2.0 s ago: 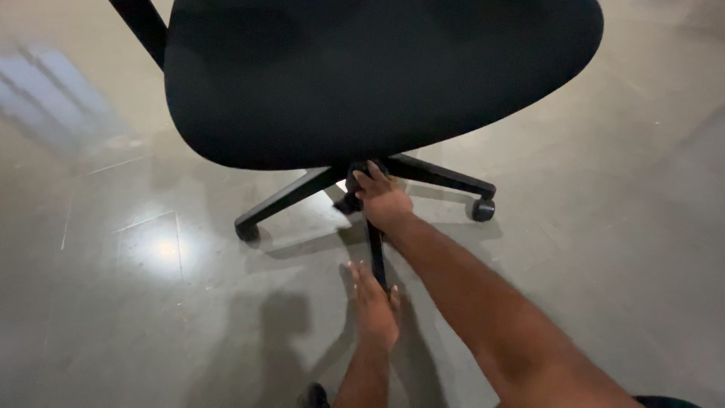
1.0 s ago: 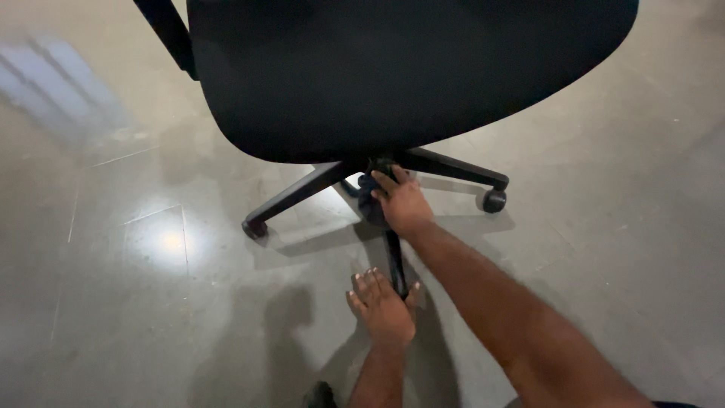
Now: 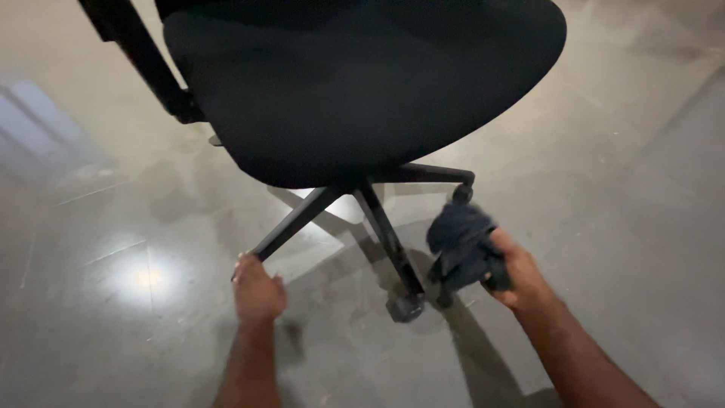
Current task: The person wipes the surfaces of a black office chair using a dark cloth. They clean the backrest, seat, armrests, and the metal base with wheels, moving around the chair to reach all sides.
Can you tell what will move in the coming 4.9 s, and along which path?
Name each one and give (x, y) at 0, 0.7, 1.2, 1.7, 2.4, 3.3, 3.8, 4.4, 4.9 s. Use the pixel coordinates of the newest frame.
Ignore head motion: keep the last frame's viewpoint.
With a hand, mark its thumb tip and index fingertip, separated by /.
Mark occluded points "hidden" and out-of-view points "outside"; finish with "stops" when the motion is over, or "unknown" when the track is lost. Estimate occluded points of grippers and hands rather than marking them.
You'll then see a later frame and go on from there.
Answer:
black office chair: (357, 108) (364, 101) (359, 105) (363, 103) (369, 104) (378, 124) (373, 129) (371, 136) (370, 138)
dark cloth: (464, 249) (374, 256) (345, 211) (350, 256) (357, 193) (351, 248) (352, 230) (351, 200) (342, 291)
left hand: (280, 275)/(249, 251) (353, 291)/(340, 280) (366, 298)/(351, 298) (372, 305)/(354, 290) (376, 301)/(353, 288) (370, 298)/(351, 279) (373, 298)/(354, 288) (367, 294)/(352, 286) (369, 302)/(365, 285)
right hand: (492, 227)/(471, 230) (390, 243)/(386, 233) (349, 210)/(355, 188) (358, 265)/(359, 240) (366, 206)/(365, 184) (363, 252)/(357, 233) (364, 240)/(361, 218) (369, 207)/(360, 184) (361, 298)/(355, 272)

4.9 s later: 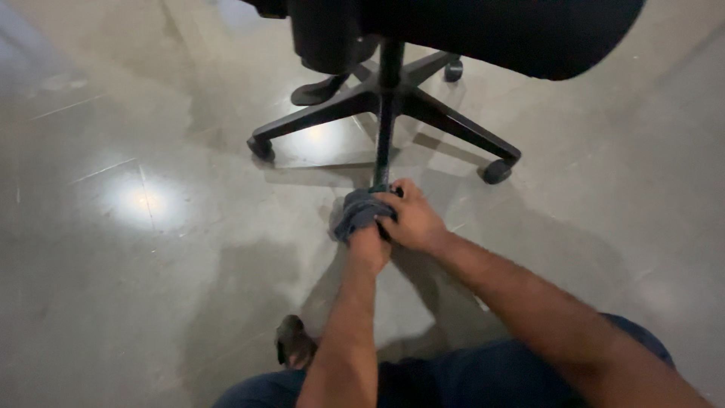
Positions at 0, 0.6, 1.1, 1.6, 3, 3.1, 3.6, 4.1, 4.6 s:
black office chair: (406, 45) (419, 52) (427, 43) (413, 29) outside outside outside outside outside
dark cloth: (362, 212) (383, 132) (390, 218) (392, 174) (407, 79) (397, 65) (402, 82) (418, 87) (409, 90)
left hand: (388, 227)/(385, 210) (398, 233)/(380, 209) (398, 243)/(393, 229) (405, 232)/(394, 218) (388, 96)/(389, 95) (386, 90)/(387, 87) (388, 91)/(394, 103) (385, 91)/(387, 95) (391, 93)/(397, 111)
right hand: (381, 221)/(377, 195) (391, 149)/(389, 123) (412, 233)/(406, 206) (407, 189)/(404, 160) (391, 54)/(402, 42) (389, 81)/(392, 52) (392, 40)/(401, 33) (398, 88)/(405, 86) (408, 45)/(411, 56)

